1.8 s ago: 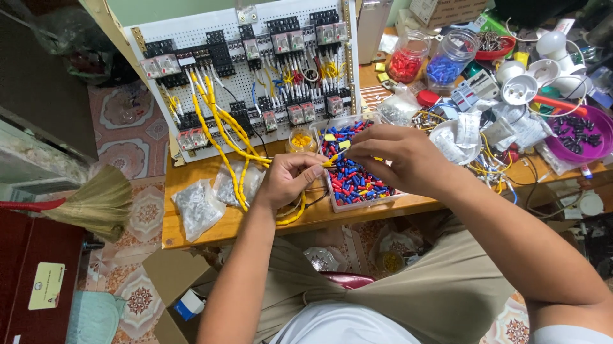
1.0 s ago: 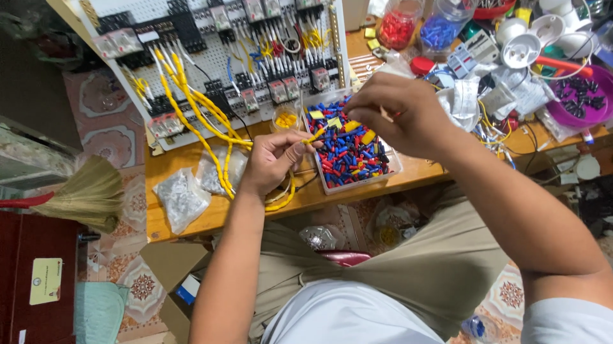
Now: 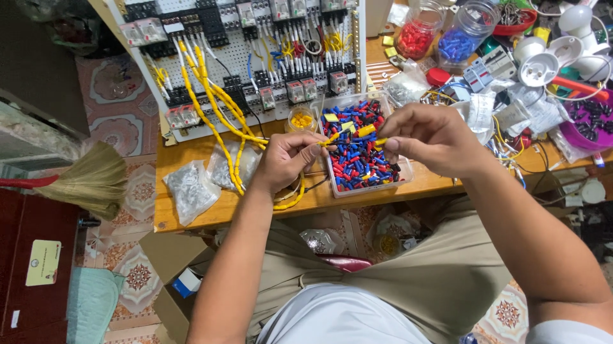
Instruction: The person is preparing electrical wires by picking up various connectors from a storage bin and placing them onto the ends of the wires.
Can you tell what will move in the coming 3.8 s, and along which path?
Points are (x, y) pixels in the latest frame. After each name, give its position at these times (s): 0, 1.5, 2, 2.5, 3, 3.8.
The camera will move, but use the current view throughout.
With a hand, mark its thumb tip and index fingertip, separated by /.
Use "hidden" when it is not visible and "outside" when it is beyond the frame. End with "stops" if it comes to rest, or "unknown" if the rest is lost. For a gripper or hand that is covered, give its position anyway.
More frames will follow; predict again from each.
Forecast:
small yellow connector sleeve: (380, 142) (327, 143) (329, 140) (332, 136) (330, 133) (332, 130)
right hand: (392, 144)/(386, 136) (340, 146)/(332, 139) (331, 152)/(323, 151) (351, 136)/(347, 136) (342, 131)/(342, 133) (397, 175)/(391, 183)

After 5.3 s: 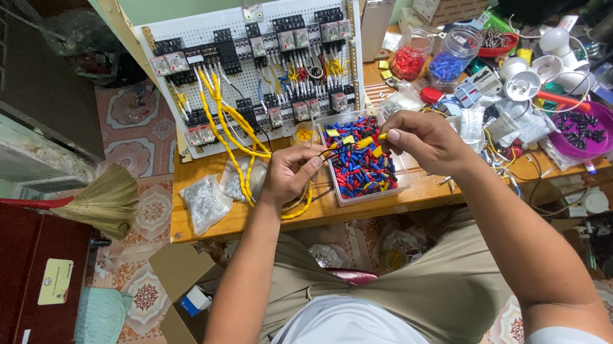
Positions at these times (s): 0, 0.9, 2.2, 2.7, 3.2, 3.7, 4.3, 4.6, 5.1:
yellow-wrapped cable with black wire ends: (263, 155) (265, 155) (269, 157) (272, 159) (270, 158) (261, 157) (250, 168) (270, 166) (258, 165)
yellow-wrapped cable with white tip: (245, 194) (245, 193) (245, 197) (246, 199) (246, 198) (245, 196) (274, 227) (260, 215) (247, 196)
small yellow connector sleeve: (383, 137) (363, 130) hidden hidden hidden hidden hidden hidden hidden
left hand: (318, 158)/(326, 160) (320, 161)/(326, 168) (325, 171)/(331, 176) (329, 174)/(335, 178) (327, 173)/(334, 175) (318, 155)/(330, 150) (316, 142)/(326, 143) (340, 161)/(344, 161) (319, 158)/(331, 166)
right hand: (389, 134)/(378, 141) (369, 131)/(363, 125) (348, 116)/(342, 114) (353, 119)/(347, 116) (342, 131)/(343, 128) (362, 152)/(353, 146) (406, 240)/(403, 244) (383, 272)/(378, 248) (326, 200)/(330, 187)

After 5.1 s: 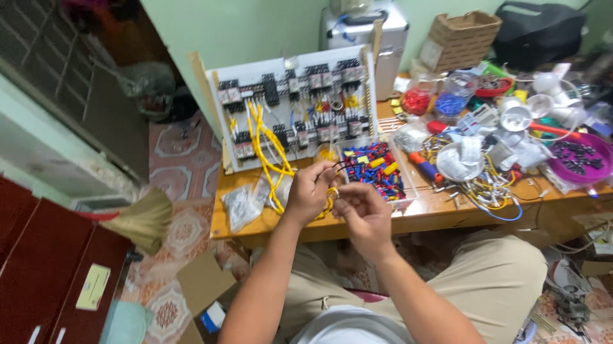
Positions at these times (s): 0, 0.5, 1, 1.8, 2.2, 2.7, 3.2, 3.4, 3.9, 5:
right hand: (338, 201)/(341, 190) (339, 196)/(339, 178) (340, 200)/(338, 190) (370, 222)/(370, 213) (383, 233)/(384, 226) (422, 254)/(422, 245) (393, 193)/(398, 197) (397, 194)/(399, 200) (389, 159)/(379, 152) (343, 185)/(342, 179)

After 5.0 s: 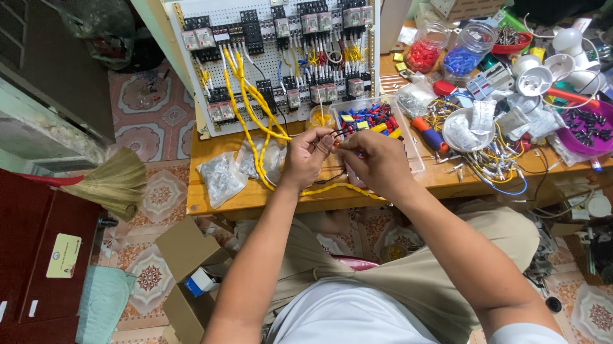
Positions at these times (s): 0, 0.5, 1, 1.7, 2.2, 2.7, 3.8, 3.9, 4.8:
left hand: (331, 133)/(338, 134) (334, 134)/(338, 132) (335, 136)/(339, 134) (339, 145)/(345, 145) (339, 145)/(346, 143) (341, 146)/(346, 146) (339, 150)/(346, 146) (341, 158)/(349, 150) (342, 127)/(336, 95)
right hand: (344, 154)/(343, 147) (341, 155)/(344, 148) (360, 150)/(358, 140) (382, 147)/(394, 135) (398, 152)/(405, 132) (382, 152)/(382, 145) (356, 153)/(354, 146) (356, 160)/(354, 157) (367, 174)/(363, 168)

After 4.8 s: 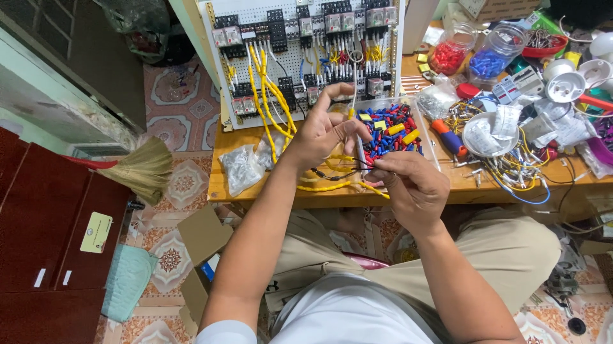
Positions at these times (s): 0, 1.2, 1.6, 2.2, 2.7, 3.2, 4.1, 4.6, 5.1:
yellow-wrapped cable with black wire ends: (290, 136) (311, 130) (311, 134) (308, 133) stops
small yellow connector sleeve: hidden hidden hidden hidden (412, 139) (398, 132) (360, 141) (359, 146) (364, 142)
left hand: (357, 122)/(354, 92) (358, 129)/(368, 129) (361, 137)/(366, 143) (358, 136)/(363, 145) (361, 137)/(363, 145) (360, 135)/(360, 147) (354, 133)/(361, 148) (355, 137)/(363, 144) (358, 137)/(362, 144)
right hand: (378, 169)/(375, 163) (374, 127)/(375, 119) (405, 158)/(401, 152) (411, 164)/(410, 166) (412, 143)/(416, 132) (398, 138)/(397, 127) (412, 154)/(405, 150) (404, 166)/(402, 163) (396, 146)/(394, 138)

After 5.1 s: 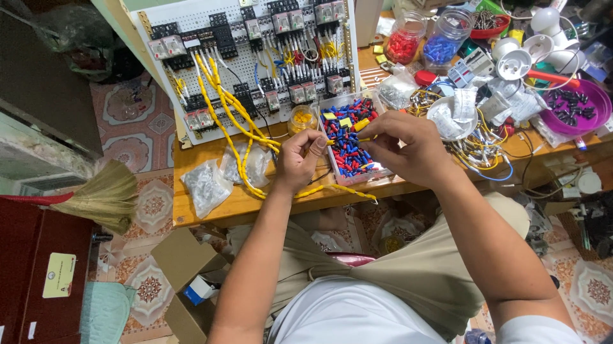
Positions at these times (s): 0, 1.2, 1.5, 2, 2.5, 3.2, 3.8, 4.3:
small yellow connector sleeve: (365, 140) (353, 133) hidden hidden hidden hidden hidden hidden
left hand: (324, 138)/(329, 145) (321, 137)/(327, 142) (324, 140)/(331, 149) (325, 139)/(334, 141) (341, 141)/(347, 140) (336, 143)/(347, 145) (341, 141)/(347, 141) (342, 148)/(348, 150)
right hand: (362, 143)/(358, 135) (357, 135)/(352, 129) (347, 140)/(345, 132) (341, 146)/(337, 140) (351, 140)/(343, 140) (367, 142)/(367, 136) (368, 135)/(373, 115) (383, 133)/(379, 127)

